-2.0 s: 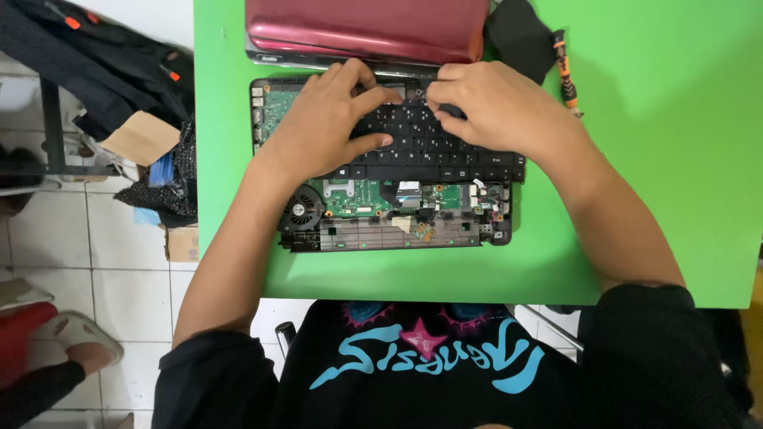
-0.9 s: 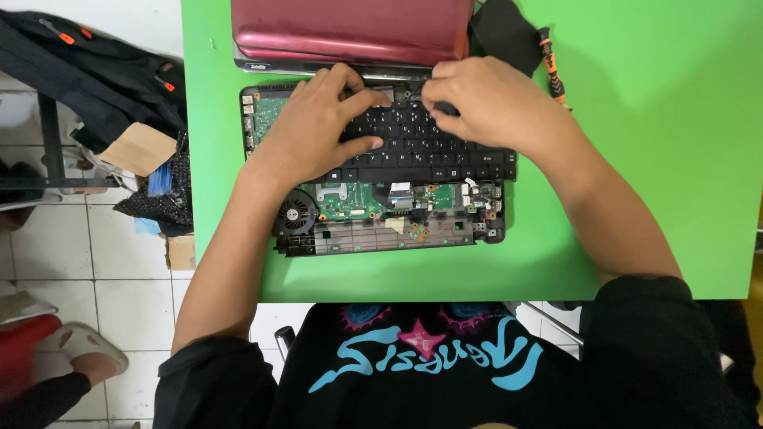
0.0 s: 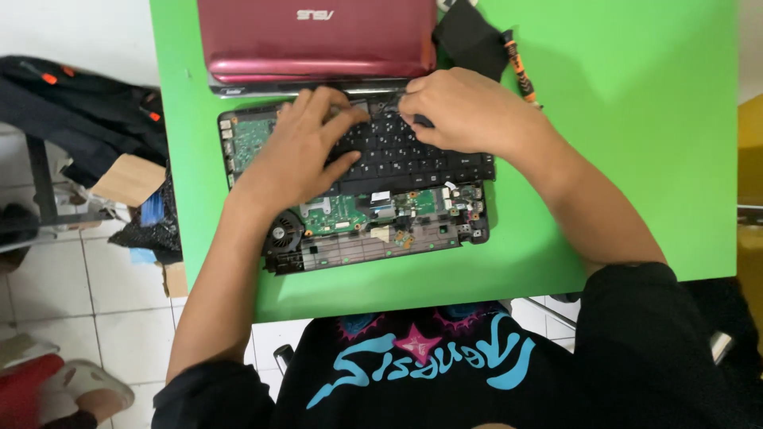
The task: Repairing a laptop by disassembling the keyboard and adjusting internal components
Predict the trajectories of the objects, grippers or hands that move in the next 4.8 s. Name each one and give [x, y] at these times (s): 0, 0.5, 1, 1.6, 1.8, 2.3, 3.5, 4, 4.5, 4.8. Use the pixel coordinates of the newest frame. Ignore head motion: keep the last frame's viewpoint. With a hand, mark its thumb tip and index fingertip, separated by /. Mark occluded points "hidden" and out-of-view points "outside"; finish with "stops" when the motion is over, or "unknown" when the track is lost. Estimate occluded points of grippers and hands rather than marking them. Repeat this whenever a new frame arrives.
left hand: [357, 155]/[363, 117] [385, 176]/[384, 124] [382, 174]/[384, 126] [382, 175]/[383, 126] [381, 175]/[383, 126] [382, 175]/[383, 125] [381, 182]/[379, 118] stops

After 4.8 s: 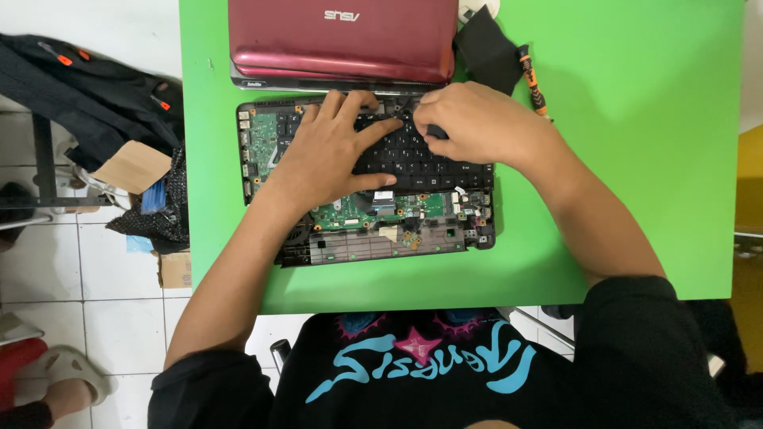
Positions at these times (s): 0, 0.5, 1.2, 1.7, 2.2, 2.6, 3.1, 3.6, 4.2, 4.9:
black laptop keyboard: [384, 153] [384, 153] [384, 153] [384, 153] [384, 153] [370, 155] [372, 154] [363, 152] [357, 156] [357, 156]
small folded black pad: [436, 132] [436, 125] [437, 128] [440, 123] [443, 120] [453, 115] [452, 107] [463, 96] [424, 129] [425, 134]
left hand: [393, 180]/[396, 120] [393, 179]/[396, 119] [393, 181]/[396, 119] [392, 181]/[397, 118] [393, 185]/[397, 118] [380, 203]/[382, 113] [385, 201]/[386, 113] [362, 203]/[386, 119] [399, 176]/[399, 116] [398, 179]/[395, 119]
right hand: [431, 140]/[434, 140] [431, 130]/[436, 130] [432, 134]/[434, 134] [435, 128]/[436, 126] [440, 126]/[440, 123] [444, 130]/[438, 120] [430, 107]/[430, 95] [438, 99]/[438, 88] [408, 124]/[409, 115] [408, 127]/[411, 125]

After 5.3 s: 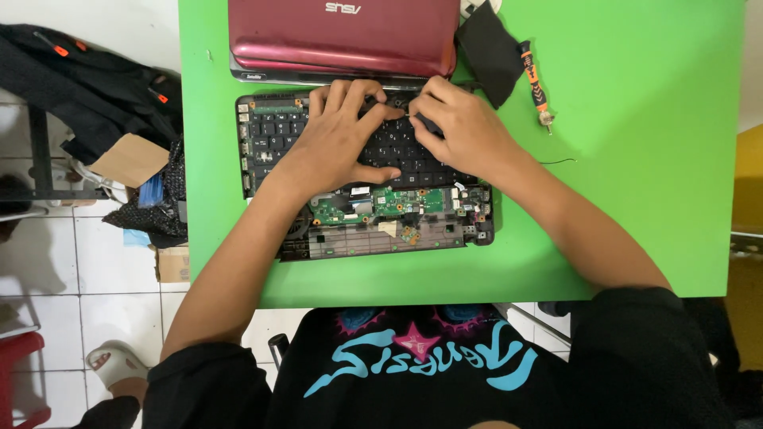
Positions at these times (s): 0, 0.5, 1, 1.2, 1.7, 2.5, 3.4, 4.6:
right hand: [412, 118]/[417, 115] [410, 128]/[412, 125] [413, 124]/[414, 113] [413, 123]/[420, 115] [409, 131]/[419, 126] [409, 133]/[423, 129] [412, 126]/[423, 123] [415, 135]/[425, 129]

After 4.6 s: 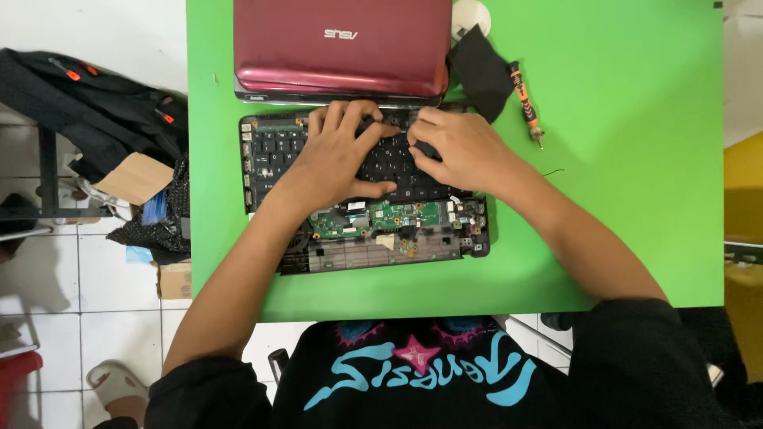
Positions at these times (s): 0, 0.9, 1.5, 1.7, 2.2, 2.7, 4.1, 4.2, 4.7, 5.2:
small folded black pad: [427, 149] [427, 138] [431, 142] [438, 139] [435, 145] [442, 136] [438, 142] [437, 138] [437, 144] [437, 136]
left hand: [386, 193]/[386, 138] [387, 190]/[388, 137] [387, 191]/[388, 137] [388, 190]/[388, 136] [387, 190]/[389, 137] [386, 183]/[397, 142] stops
right hand: [411, 152]/[420, 146] [412, 138]/[423, 134] [416, 143]/[425, 138] [424, 141]/[432, 136] [422, 148]/[430, 142] [432, 137]/[444, 133] [422, 148]/[434, 139] [423, 139]/[435, 133] [421, 149]/[430, 140] [422, 139]/[435, 132]

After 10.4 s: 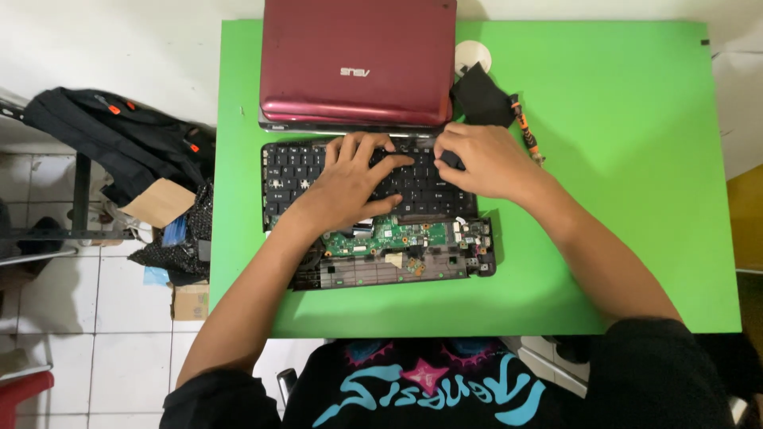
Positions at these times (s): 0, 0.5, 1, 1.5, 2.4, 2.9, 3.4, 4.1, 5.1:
small folded black pad: [452, 160] [454, 157] [460, 161] [461, 168] [465, 169] [475, 166] [480, 159] [476, 175] [456, 178]
left hand: [399, 200]/[403, 164] [397, 198]/[401, 165] [406, 198]/[427, 164] [417, 196]/[419, 170] stops
right hand: [437, 168]/[448, 160] [441, 164]/[442, 153] [441, 166]/[440, 148] [440, 163]/[441, 156] [446, 162]/[454, 157] [458, 167]/[461, 159] [466, 158]/[467, 152] [462, 179]/[462, 171] [442, 173]/[440, 166]

